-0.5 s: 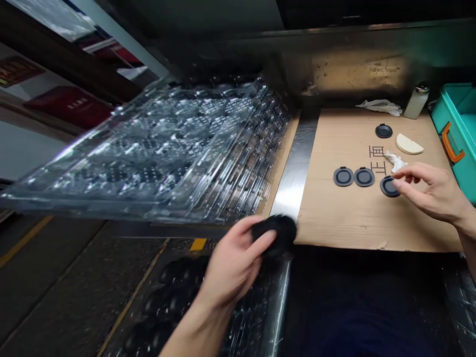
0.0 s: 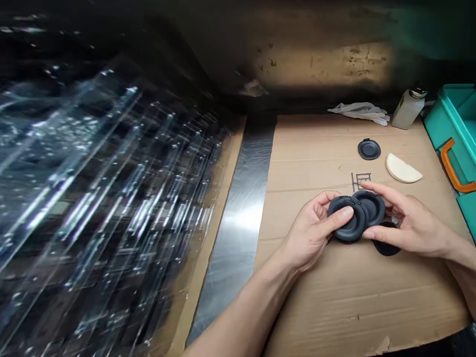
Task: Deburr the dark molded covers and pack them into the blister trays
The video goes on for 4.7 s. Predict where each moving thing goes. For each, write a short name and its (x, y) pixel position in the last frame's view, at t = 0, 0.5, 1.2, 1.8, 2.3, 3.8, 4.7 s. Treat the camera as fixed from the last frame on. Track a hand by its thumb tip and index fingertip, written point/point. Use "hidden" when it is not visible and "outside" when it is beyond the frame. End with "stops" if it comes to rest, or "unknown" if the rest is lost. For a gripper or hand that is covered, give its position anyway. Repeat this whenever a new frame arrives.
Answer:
dark molded cover: (346, 219) (345, 228) (344, 225) (348, 229) (350, 231) (332, 212) (321, 203)
dark molded cover: hidden hidden hidden hidden hidden (358, 211) (377, 202)
dark molded cover: (370, 208) (375, 215) (369, 210) (370, 209) (371, 210) (360, 211) (361, 208)
left hand: (356, 208)/(345, 203) (354, 218)/(345, 211) (354, 213)/(343, 211) (363, 219)/(347, 214) (366, 220)/(349, 217) (343, 197)/(348, 198) (330, 188)/(332, 193)
right hand: (365, 235)/(356, 187) (382, 246)/(358, 197) (377, 210)/(367, 192) (375, 207)/(369, 193) (378, 210)/(370, 195) (368, 201)/(357, 196) (385, 193)/(377, 189)

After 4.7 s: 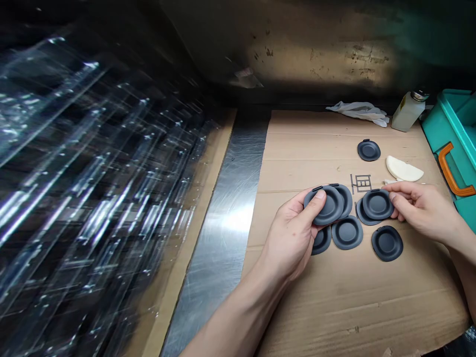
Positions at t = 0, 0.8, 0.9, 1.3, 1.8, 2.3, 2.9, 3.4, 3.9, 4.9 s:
dark molded cover: (323, 205) (338, 214) (334, 210) (342, 213) (345, 212) (348, 213) (347, 215) (346, 219) stops
dark molded cover: (341, 201) (383, 209) (387, 206) (381, 210) (384, 208) (386, 202) (384, 204) (383, 206) (384, 206) (391, 197)
left hand: (334, 189)/(334, 194) (349, 201)/(350, 206) (345, 197)/(345, 205) (333, 187)/(348, 203) (337, 196)/(349, 206) (340, 196)/(351, 209) (340, 198)/(351, 209) (342, 199)/(345, 217) (347, 201)/(347, 222) (348, 200)/(349, 222)
right hand: (387, 195)/(378, 191) (381, 230)/(374, 191) (386, 226)/(380, 188) (385, 231)/(374, 189) (388, 228)/(378, 186) (389, 222)/(381, 182) (388, 221)/(380, 184) (387, 222)/(378, 184) (387, 221)/(379, 187) (392, 215)/(387, 176)

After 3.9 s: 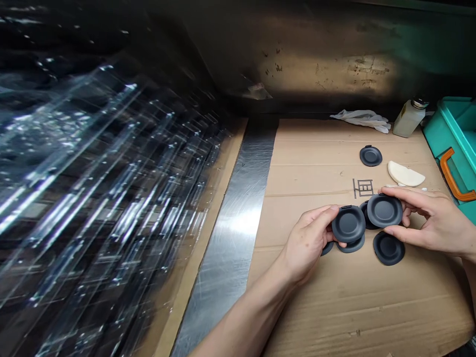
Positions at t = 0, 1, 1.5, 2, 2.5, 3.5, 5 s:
dark molded cover: (348, 224) (350, 223) (349, 223) (350, 225) (347, 219) (352, 217) (362, 224)
dark molded cover: (385, 210) (391, 201) (382, 209) (382, 210) (391, 195) hidden hidden
cream half-round sponge: (405, 175) (405, 175) (405, 175) (405, 175) (405, 175) (398, 191) (398, 194)
left hand: (348, 205)/(348, 225) (349, 204)/(350, 225) (346, 202)/(350, 222) (351, 206)/(360, 219) (347, 210)/(353, 214) (350, 205)/(358, 211) (363, 216)/(370, 218)
right hand: (388, 225)/(379, 192) (392, 218)/(387, 180) (384, 226)/(380, 188) (383, 225)/(380, 190) (390, 212)/(391, 177) (392, 190)/(396, 182) (395, 207)/(387, 207)

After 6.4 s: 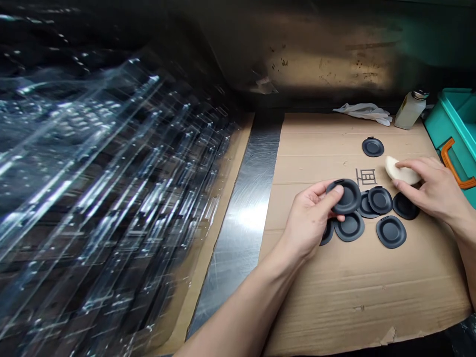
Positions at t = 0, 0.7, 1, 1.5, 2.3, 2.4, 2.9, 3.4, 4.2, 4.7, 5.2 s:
dark molded cover: (349, 227) (349, 227) (349, 227) (349, 227) (349, 227) (349, 227) (349, 227) (349, 227) (363, 229) (359, 220) (379, 210)
dark molded cover: (326, 232) (326, 232) (326, 232) (326, 232) (326, 232) (326, 232) (326, 232) (326, 232) (361, 231) (361, 221) (382, 211)
dark molded cover: (391, 232) (391, 232) (391, 232) (391, 232) (391, 232) (391, 232) (391, 232) (395, 232) (387, 199) (438, 150) (426, 173)
dark molded cover: (344, 196) (343, 190) (347, 188) (350, 195) (347, 190) (342, 186) (284, 223) (313, 229) (351, 226) (350, 217) (371, 208)
dark molded cover: (380, 200) (380, 200) (380, 200) (380, 200) (380, 200) (380, 200) (380, 200) (380, 200) (381, 201) (437, 148) (425, 173)
cream half-round sponge: (402, 172) (398, 176) (376, 180) (356, 202) (402, 168) (395, 173) stops
left hand: (352, 186)/(350, 189) (334, 175)/(338, 186) (341, 177)/(348, 187) (352, 185)/(353, 200) (342, 178)/(345, 190) (337, 174)/(341, 186) (292, 208)/(293, 205) (313, 222)/(312, 216) (357, 239)/(356, 207) (357, 228)/(362, 203) (376, 219)/(379, 201)
right hand: (398, 182)/(393, 168) (395, 182)/(394, 165) (377, 197)/(372, 176) (363, 216)/(352, 201) (402, 181)/(394, 169) (395, 182)/(389, 172) (396, 205)/(406, 209) (385, 240)/(401, 229) (379, 210)/(383, 199) (429, 156)/(441, 147) (419, 179)/(425, 172)

